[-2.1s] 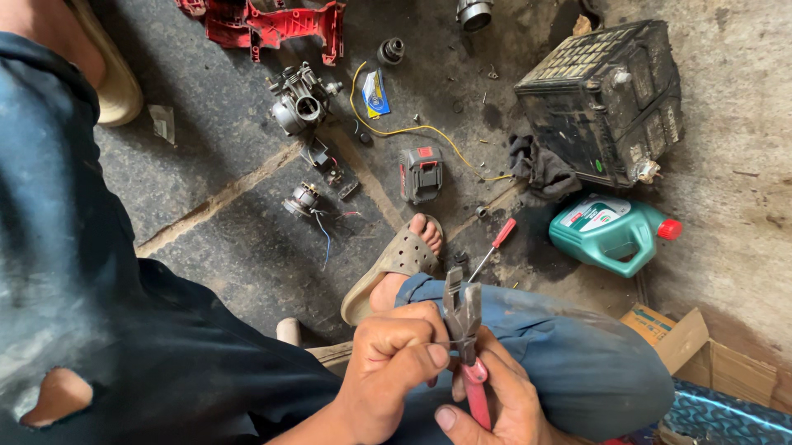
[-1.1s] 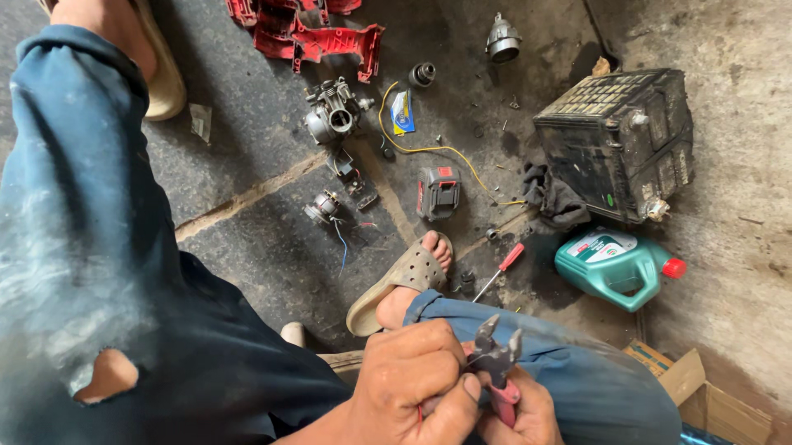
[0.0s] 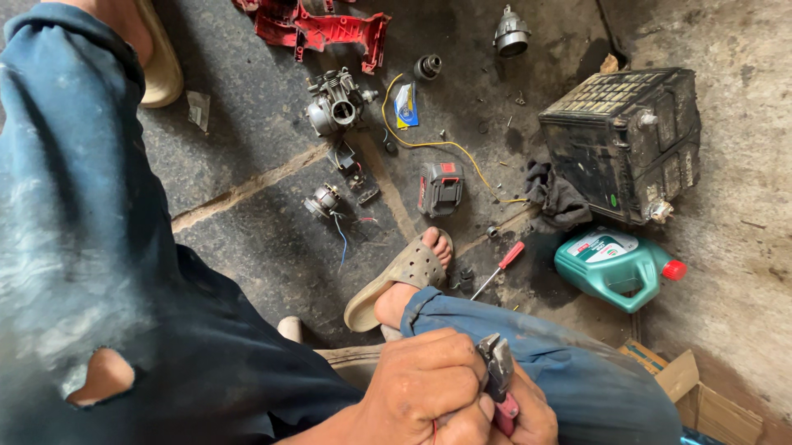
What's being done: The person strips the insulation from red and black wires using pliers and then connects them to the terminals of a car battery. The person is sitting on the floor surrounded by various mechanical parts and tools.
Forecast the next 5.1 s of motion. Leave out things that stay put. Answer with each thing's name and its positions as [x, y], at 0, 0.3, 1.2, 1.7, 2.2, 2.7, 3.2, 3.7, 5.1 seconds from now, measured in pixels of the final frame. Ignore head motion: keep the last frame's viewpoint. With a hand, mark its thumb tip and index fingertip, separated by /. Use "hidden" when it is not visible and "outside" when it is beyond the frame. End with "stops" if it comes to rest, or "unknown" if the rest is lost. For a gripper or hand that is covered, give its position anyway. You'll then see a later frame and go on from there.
red-handled pliers: [500, 386] [502, 386] [497, 381] [498, 381] [578, 320] [566, 350] [627, 358] [598, 343] [513, 315]
thin red and black wire lead: [436, 424] [434, 424] [431, 398] [431, 398] [461, 387] [489, 378] [506, 354] [505, 351] [483, 325]
left hand: [484, 397]/[459, 406] [483, 396]/[457, 404] [472, 386]/[447, 394] [476, 387]/[449, 396] [460, 405]/[424, 413] [482, 393]/[432, 393] [490, 364]/[492, 364] [474, 378]/[491, 356] [491, 337]/[467, 341]
right hand: [485, 384]/[484, 360] [477, 385]/[480, 365] [482, 402]/[480, 356] [482, 402]/[482, 360] [527, 355]/[540, 342] [509, 394]/[513, 362] [546, 362]/[580, 390] [534, 353]/[567, 377] [481, 338]/[491, 315]

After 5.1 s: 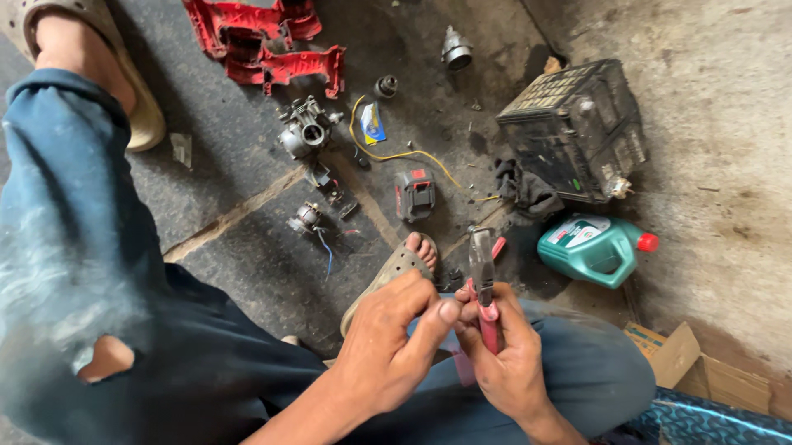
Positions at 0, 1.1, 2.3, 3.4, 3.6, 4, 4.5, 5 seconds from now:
red-handled pliers: [485, 297] [466, 296] [461, 309] [458, 312] [458, 312] [457, 323] stops
thin red and black wire lead: [448, 300] [460, 285] [452, 295] [449, 301] stops
left hand: [455, 309]/[437, 318] [444, 290]/[444, 286] [433, 300]/[425, 307] [441, 305]/[430, 311] [442, 306]/[432, 310] [442, 314]/[434, 314] [434, 306]/[425, 311] [436, 312]/[426, 317]
right hand: [460, 322]/[465, 300] [445, 350]/[445, 293] [434, 373]/[440, 302] [430, 364]/[442, 310] [429, 363]/[440, 314] [432, 370]/[445, 333] [444, 391]/[437, 313] [437, 382]/[437, 320]

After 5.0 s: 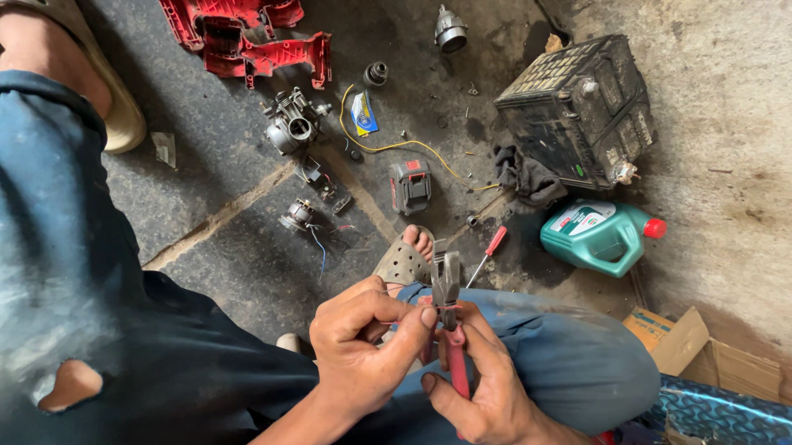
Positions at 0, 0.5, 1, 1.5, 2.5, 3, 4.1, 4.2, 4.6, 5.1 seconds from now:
red-handled pliers: [449, 324] [489, 313] [476, 323] [478, 325] [468, 335] [470, 335] [418, 302] [387, 301] [305, 275] [305, 275]
thin red and black wire lead: [441, 308] [444, 305] [438, 315] [439, 317] [415, 310] [410, 299] [378, 285] [355, 258] [444, 278] [555, 339]
left hand: [427, 314]/[416, 320] [425, 313]/[409, 317] [432, 322]/[420, 324] [438, 331]/[423, 339] [432, 334]/[409, 346] [439, 326]/[422, 309] [374, 278]/[371, 290] [355, 271]/[355, 286] [436, 288]/[427, 286] [555, 354]/[533, 342]
right hand: [432, 383]/[432, 319] [476, 370]/[469, 350] [469, 385]/[445, 327] [466, 372]/[453, 330] [467, 376]/[451, 336] [466, 367]/[448, 338] [406, 320]/[403, 289] [372, 309]/[368, 285] [395, 289]/[397, 258] [563, 357]/[551, 330]

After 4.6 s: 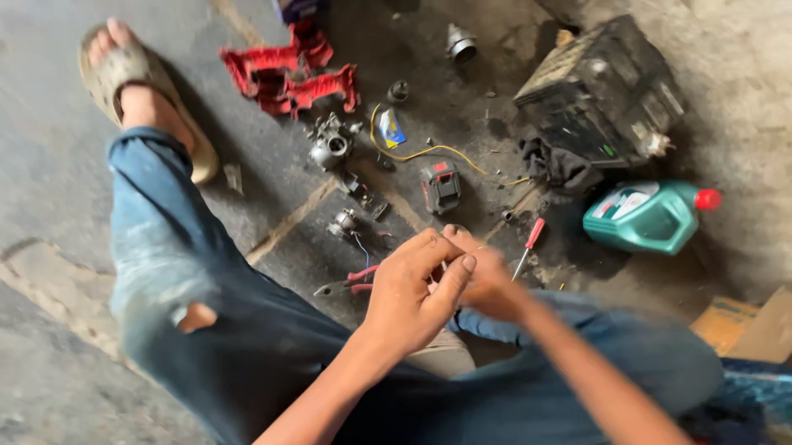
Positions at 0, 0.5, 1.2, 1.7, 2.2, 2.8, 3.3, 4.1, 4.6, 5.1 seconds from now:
thin red and black wire lead: [470, 252] [580, 293] [640, 220] [590, 186] [573, 179] [586, 140] [576, 173] [575, 169] [593, 144] [588, 145]
left hand: [464, 261]/[457, 262] [580, 305]/[560, 300] [651, 221]/[624, 224] [593, 183]/[584, 187] [552, 155]/[557, 135] [561, 117]/[557, 100] [543, 150]/[543, 161] [565, 152]/[562, 154] [574, 119]/[572, 113] [575, 105]/[566, 102]
right hand: [434, 280]/[433, 251] [590, 309]/[575, 285] [634, 241]/[627, 218] [586, 201]/[582, 195] [597, 189]/[594, 188] [612, 170]/[610, 170] [616, 176]/[613, 176] [610, 176]/[605, 176] [618, 166]/[611, 168] [617, 168]/[614, 169]

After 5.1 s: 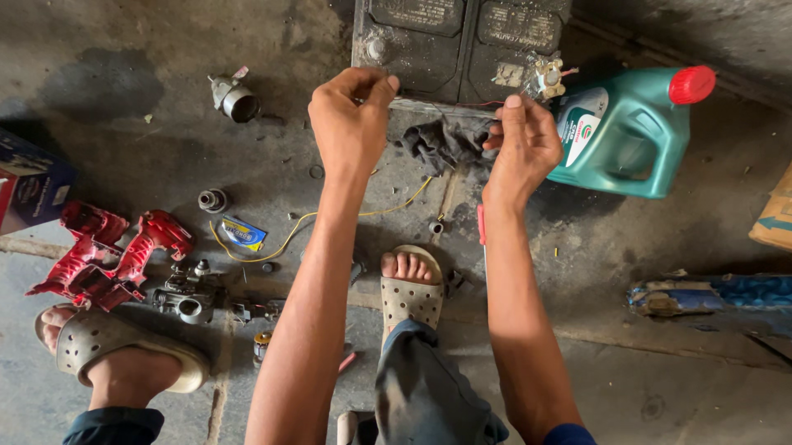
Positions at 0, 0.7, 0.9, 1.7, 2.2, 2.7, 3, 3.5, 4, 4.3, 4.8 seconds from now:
right hand: [514, 101]/[515, 98] [527, 105]/[523, 104] [532, 105]/[526, 105] [531, 99]/[527, 101] [527, 99]/[525, 103] [530, 96]/[526, 100] [529, 96]/[526, 100] [536, 95]/[530, 103] [534, 100]/[531, 98] [533, 99]/[531, 97] [527, 96]/[525, 97]

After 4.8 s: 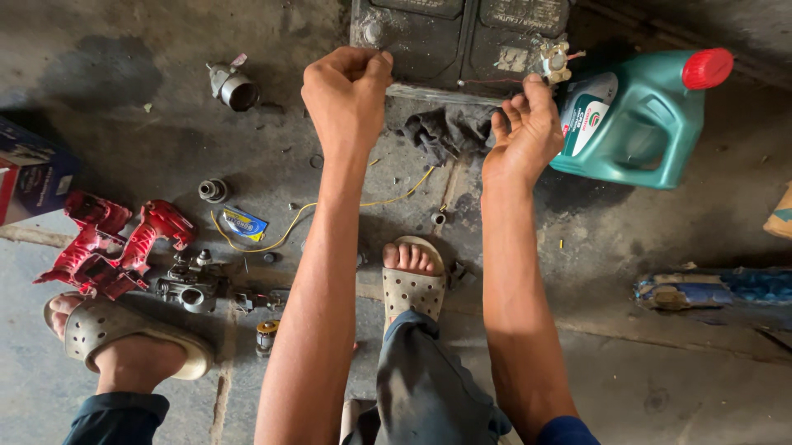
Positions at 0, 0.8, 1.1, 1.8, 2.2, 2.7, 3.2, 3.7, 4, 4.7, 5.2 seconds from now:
thin red and black wire lead: [460, 83] [458, 79] [458, 79] [459, 82] [461, 69] [457, 77] [466, 74] [479, 67] [482, 61] stops
right hand: [534, 82]/[533, 83] [533, 82]/[532, 83] [533, 84]/[532, 84] [540, 86]/[536, 81] [549, 77]/[540, 74] [539, 79]/[535, 77] [537, 72]/[546, 56] [558, 70]/[556, 67] [555, 72]/[556, 71] stops

